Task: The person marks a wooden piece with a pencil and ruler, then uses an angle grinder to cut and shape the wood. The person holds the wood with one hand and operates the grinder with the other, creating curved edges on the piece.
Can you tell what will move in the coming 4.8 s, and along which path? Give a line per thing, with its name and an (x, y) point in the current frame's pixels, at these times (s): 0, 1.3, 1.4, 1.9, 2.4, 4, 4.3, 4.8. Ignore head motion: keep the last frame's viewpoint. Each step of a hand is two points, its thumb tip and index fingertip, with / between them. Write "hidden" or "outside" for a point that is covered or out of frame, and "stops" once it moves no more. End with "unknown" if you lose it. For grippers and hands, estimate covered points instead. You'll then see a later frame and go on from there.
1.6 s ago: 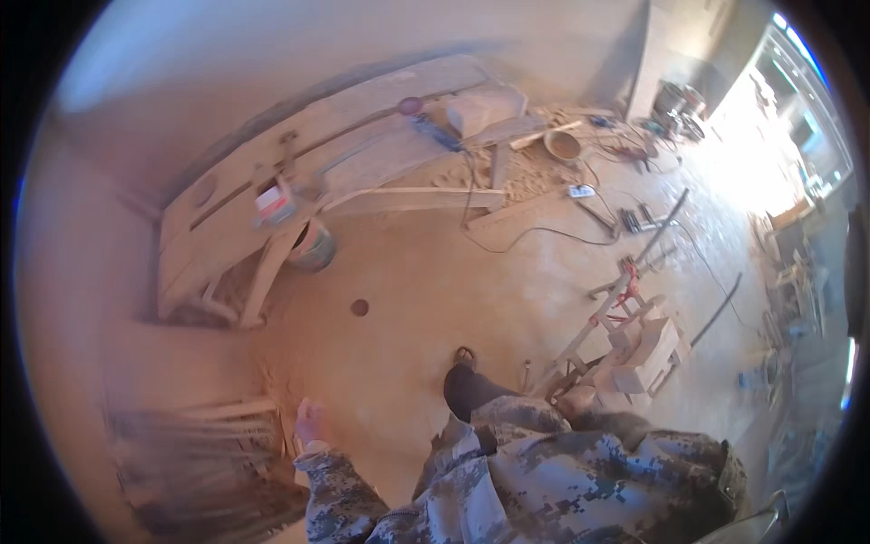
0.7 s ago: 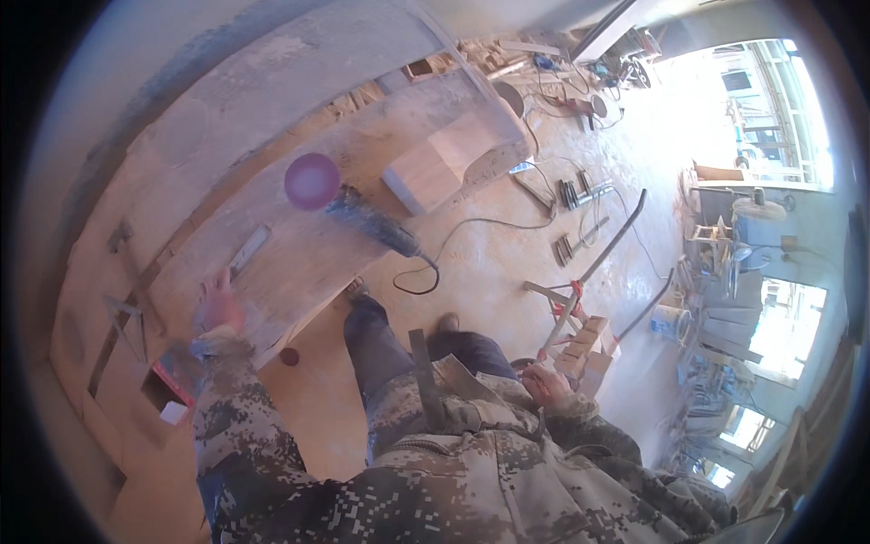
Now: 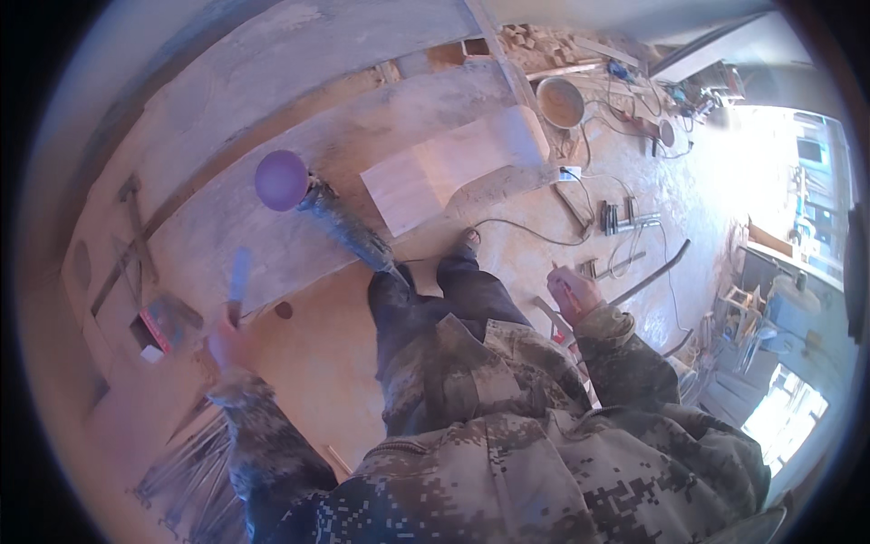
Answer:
metal try square: (238, 283) (394, 199) (394, 201) (394, 199) (398, 200) (398, 200) (398, 201) (328, 261)
red pencil: (564, 282) (449, 218) (450, 220) (451, 220) (480, 233) (463, 208) (464, 208) (465, 286)
left hand: (238, 322)/(233, 308) (370, 216)/(374, 214) (372, 217)/(376, 217) (374, 213)/(377, 220) (371, 214)/(369, 219) (366, 214)/(367, 219) (367, 215)/(369, 218) (421, 297)/(423, 295)
right hand: (551, 283)/(550, 279) (450, 227)/(431, 204) (451, 228)/(433, 205) (449, 230)/(431, 204) (457, 234)/(450, 205) (441, 199)/(441, 188) (441, 199)/(440, 188) (445, 286)/(446, 274)

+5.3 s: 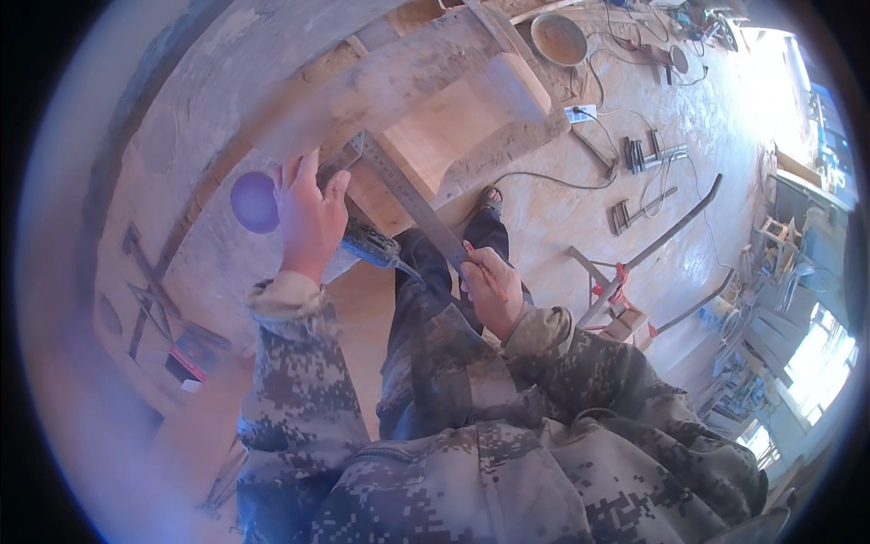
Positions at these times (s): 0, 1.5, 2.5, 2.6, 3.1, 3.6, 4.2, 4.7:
metal try square: (405, 194) (414, 191) (417, 198) (418, 197) (419, 195) (420, 195) (421, 196) (444, 270)
red pencil: (474, 258) (538, 251) (494, 253) (492, 254) (447, 189) (436, 185) (510, 245) (544, 81)
left hand: (339, 172)/(321, 145) (343, 155)/(343, 151) (350, 173)/(331, 149) (350, 172)/(332, 148) (350, 173)/(334, 149) (351, 172)/(336, 149) (350, 171)/(336, 148) (376, 261)/(359, 238)
right hand: (465, 266)/(465, 268) (523, 242)/(514, 224) (489, 272)/(480, 250) (489, 267)/(481, 246) (445, 201)/(439, 173) (428, 192)/(418, 173) (498, 248)/(488, 228) (511, 92)/(529, 67)

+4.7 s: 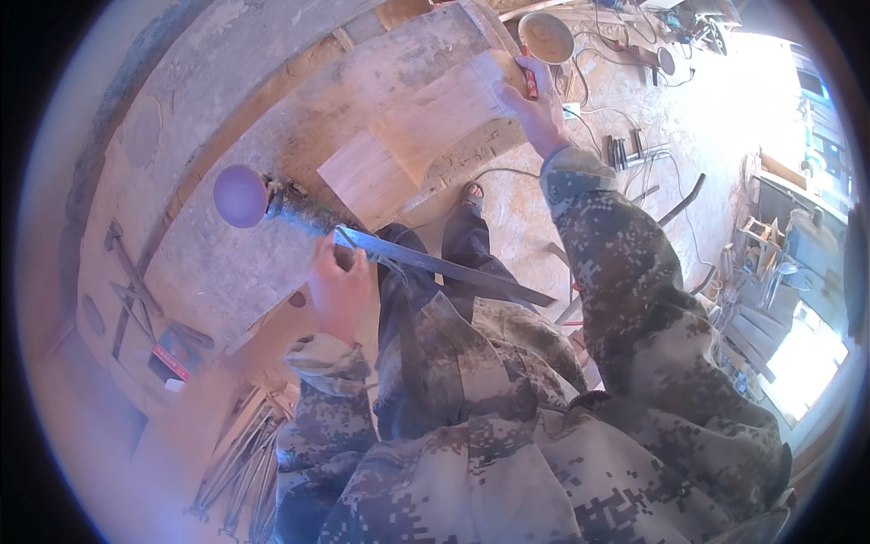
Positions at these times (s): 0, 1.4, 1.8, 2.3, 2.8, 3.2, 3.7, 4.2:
metal try square: (424, 262) (388, 165) (374, 172) (362, 166) (381, 166) (409, 181) (415, 189) (391, 167)
red pencil: (529, 75) (494, 34) (499, 43) (496, 35) (498, 36) (487, 38) (536, 99) (434, 174)
left hand: (356, 254)/(339, 230) (324, 157)/(313, 131) (329, 180)/(318, 154) (332, 193)/(323, 158) (337, 196)/(328, 161) (340, 194)/(327, 165) (327, 182)/(311, 155) (320, 182)/(303, 157)
right hand: (496, 86)/(515, 61) (466, 43)/(485, 25) (470, 51)/(487, 32) (473, 58)/(485, 32) (473, 59)/(486, 31) (458, 50)/(477, 32) (506, 112)/(517, 85) (435, 188)/(422, 161)

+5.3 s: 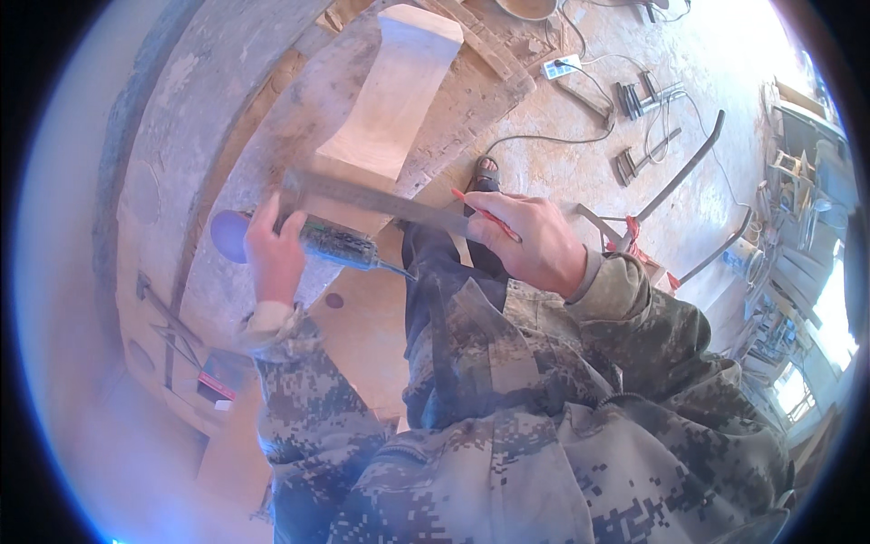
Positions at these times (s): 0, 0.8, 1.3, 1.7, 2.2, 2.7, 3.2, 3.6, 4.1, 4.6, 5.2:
metal try square: (370, 200) (272, 302) (254, 304) stops
red pencil: (485, 215) (478, 163) (484, 11) (504, 30) (508, 54) (552, 68) (350, 257) (282, 222) (259, 254) stops
curved wooden block: (385, 116) (385, 116) (395, 122) (401, 130) (375, 121) (388, 115) (401, 97) stops
angle grinder with purple disc: (313, 241) (313, 241) (313, 241) (313, 241) (313, 241) (313, 241) (310, 216) (299, 268) (290, 331) (490, 185) (483, 149)
left hand: (292, 215)/(278, 193) (225, 329)/(215, 332) (309, 188)/(347, 174) (320, 208)/(336, 187) (315, 214)/(305, 180) (355, 195)/(334, 170) (344, 206)/(318, 226) (338, 271)/(339, 270) (310, 362)/(293, 302) (478, 204)/(533, 206) (506, 158)/(522, 152)
right hand: (479, 227)/(469, 200) (475, 183)/(468, 151) (459, 12)/outside (510, 28)/(508, 21) (512, 64)/(508, 52) (531, 91)/(533, 59) (400, 291)/(355, 252) (304, 256)/(298, 235) (357, 366)/(350, 340) (571, 291)/(517, 263) (547, 254)/(511, 212)

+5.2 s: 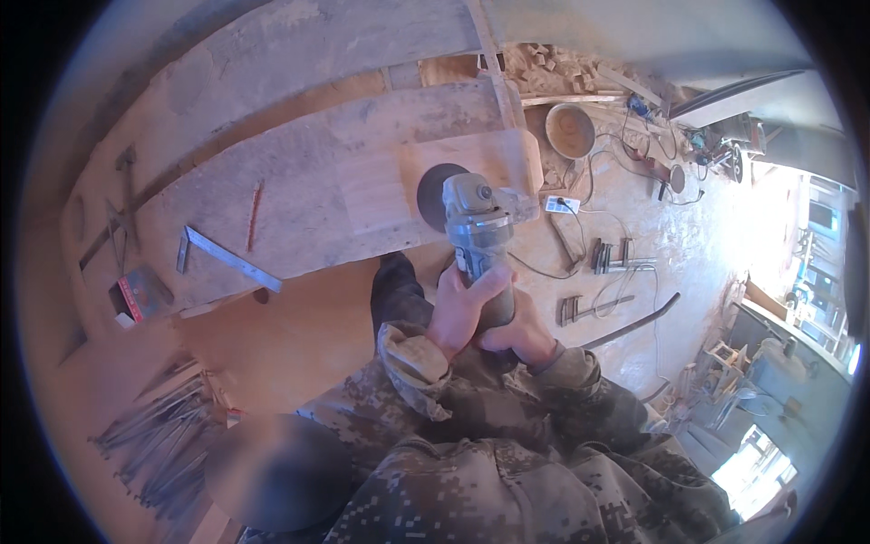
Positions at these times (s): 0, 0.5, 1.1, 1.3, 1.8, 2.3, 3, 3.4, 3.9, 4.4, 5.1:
angle grinder with purple disc: (478, 245) (423, 207) (428, 217) (435, 255) (443, 266) (426, 216) (435, 249) (426, 209) (425, 211) (431, 224) (454, 232)
left hand: (494, 260)/(504, 261) (476, 242)/(472, 246) (469, 253)/(466, 254) (475, 297)/(467, 286) (482, 306)/(476, 301) (469, 251)/(464, 251) (475, 287)/(467, 281) (468, 245)/(464, 245) (468, 255)/(463, 246) (472, 262)/(467, 250) (502, 265)/(490, 261)
right hand: (484, 341)/(471, 300) (453, 319)/(442, 286) (444, 328)/(434, 297) (453, 364)/(440, 332) (458, 371)/(445, 338) (452, 327)/(436, 295) (457, 356)/(443, 323) (449, 322)/(434, 293) (449, 329)/(436, 299) (452, 334)/(440, 301) (479, 337)/(464, 308)

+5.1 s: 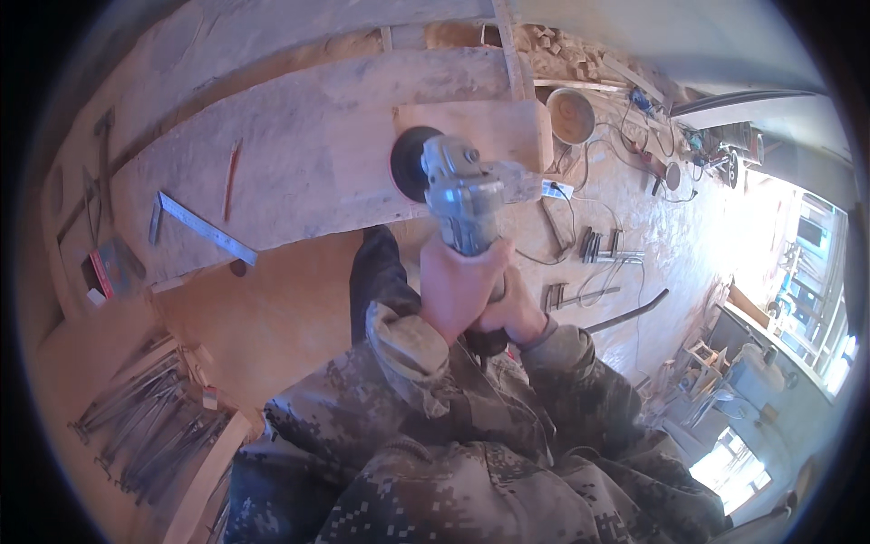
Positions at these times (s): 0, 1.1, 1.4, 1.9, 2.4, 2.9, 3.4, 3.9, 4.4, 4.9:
curved wooden block: (449, 133) (449, 133) (449, 133) (449, 133) (449, 133) (449, 133) (449, 133) (473, 134) (424, 123) (447, 141)
angle grinder with purple disc: (462, 201) (443, 240) (444, 248) (438, 241) (424, 192) (506, 197) (612, 225) (652, 280) (637, 263) (613, 257)
left hand: (506, 245)/(492, 240) (488, 284)/(479, 277) (486, 287)/(477, 279) (481, 281)/(472, 272) (469, 230)/(463, 221) (537, 254)/(525, 240) (454, 188)/(448, 193) (456, 123)/(430, 93) (393, 155)/(382, 97) (435, 166)/(444, 107)
right hand: (474, 323)/(458, 290) (463, 354)/(447, 326) (463, 357)/(447, 325) (460, 354)/(444, 323) (444, 309)/(426, 276) (483, 312)/(480, 276) (572, 300)/(564, 278) (616, 324)/(608, 311) (611, 314)/(602, 303) (585, 320)/(579, 300)

